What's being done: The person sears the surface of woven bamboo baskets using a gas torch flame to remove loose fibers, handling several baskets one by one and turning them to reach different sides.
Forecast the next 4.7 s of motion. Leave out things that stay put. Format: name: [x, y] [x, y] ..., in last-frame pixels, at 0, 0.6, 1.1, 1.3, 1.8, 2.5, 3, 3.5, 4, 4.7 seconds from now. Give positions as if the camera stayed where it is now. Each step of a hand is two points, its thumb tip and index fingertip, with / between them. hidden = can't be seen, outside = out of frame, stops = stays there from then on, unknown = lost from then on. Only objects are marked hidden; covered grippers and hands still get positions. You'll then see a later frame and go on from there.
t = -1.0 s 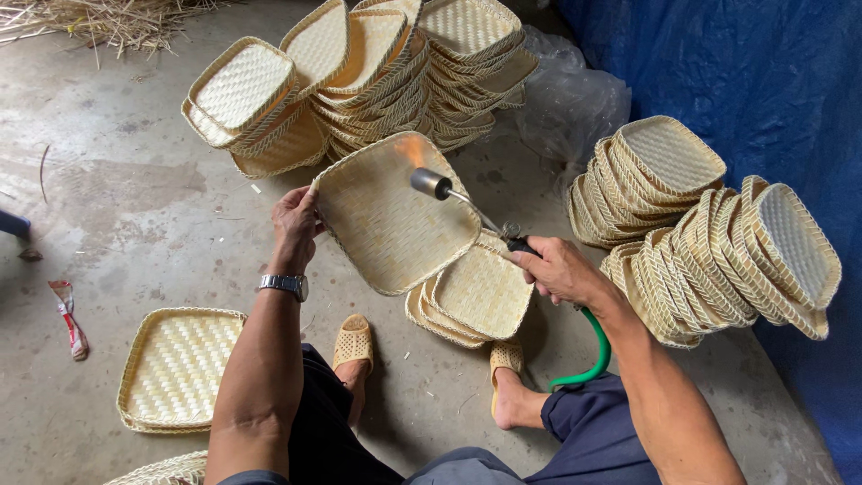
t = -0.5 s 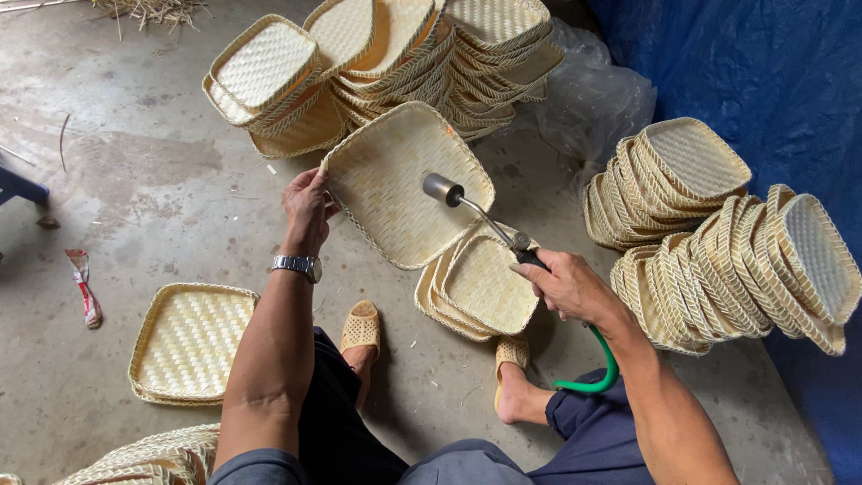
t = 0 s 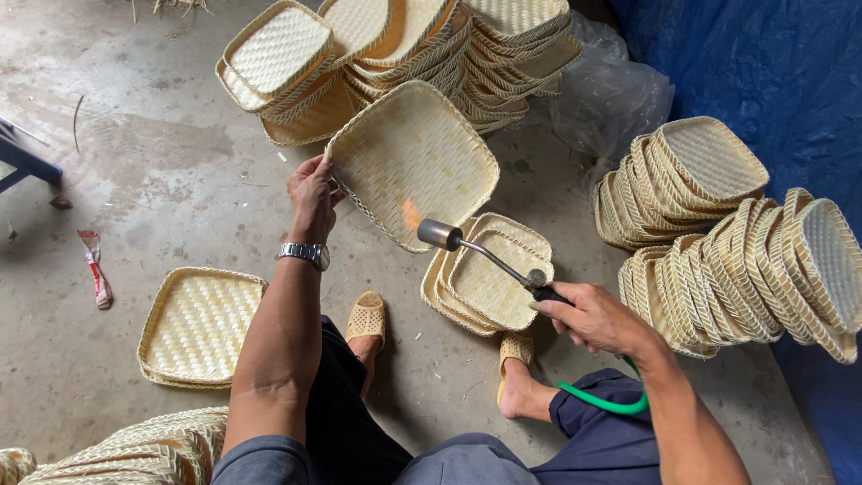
square woven bamboo basket: [411, 164] [411, 169] [419, 196] [412, 206] [397, 205] [410, 209] [447, 235] [506, 186] [470, 150] [423, 144]
gas torch with green hose: [519, 276] [540, 234] [563, 215] [557, 214] [568, 234] [542, 206] [481, 168] [617, 141] [640, 153] [587, 193]
left hand: [327, 152]/[334, 157] [323, 154]/[331, 156] [335, 153]/[344, 158] [334, 154]/[343, 157] [335, 148]/[341, 143] [385, 160]/[367, 137] [447, 206]/[435, 167] [411, 212]/[419, 204] [378, 174]/[391, 171] [348, 162]/[345, 153]
right hand: [540, 303]/[549, 319] [558, 270]/[565, 292] [570, 246]/[579, 273] [570, 240]/[578, 268] [582, 263]/[589, 290] [534, 257]/[562, 256] [477, 209]/[501, 192] [584, 178]/[594, 182] [631, 176]/[621, 202] [599, 217]/[600, 253]

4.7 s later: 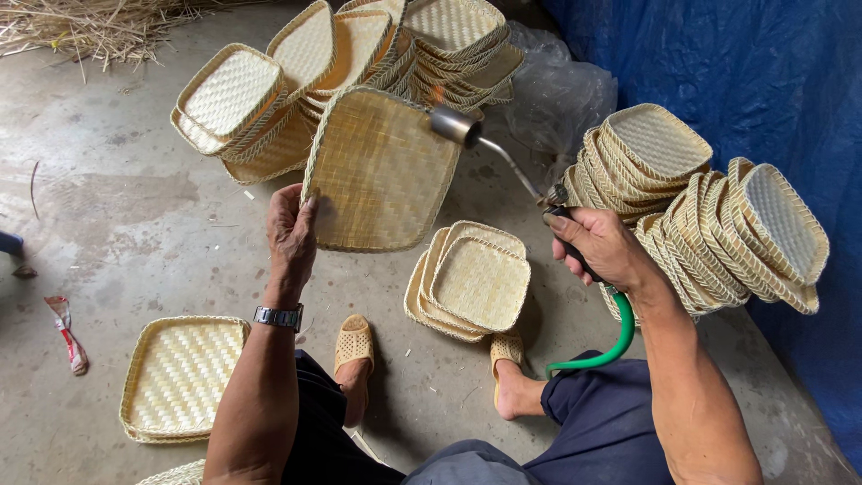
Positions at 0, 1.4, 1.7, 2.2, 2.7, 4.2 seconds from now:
square woven bamboo basket: [382, 170] [370, 165] [360, 159] [331, 150] [335, 151] [415, 194]
gas torch with green hose: [539, 197] [533, 207] [535, 207] [520, 246] [506, 223] [504, 199]
left hand: [311, 195]/[308, 188] [296, 190]/[300, 185] [282, 186]/[285, 175] [264, 186]/[268, 173] [268, 186]/[272, 173] [330, 202]/[337, 198]
right hand: [553, 217]/[560, 251] [544, 229]/[555, 259] [548, 231]/[558, 260] [535, 275]/[549, 297] [520, 248]/[533, 259] [513, 239]/[509, 244]

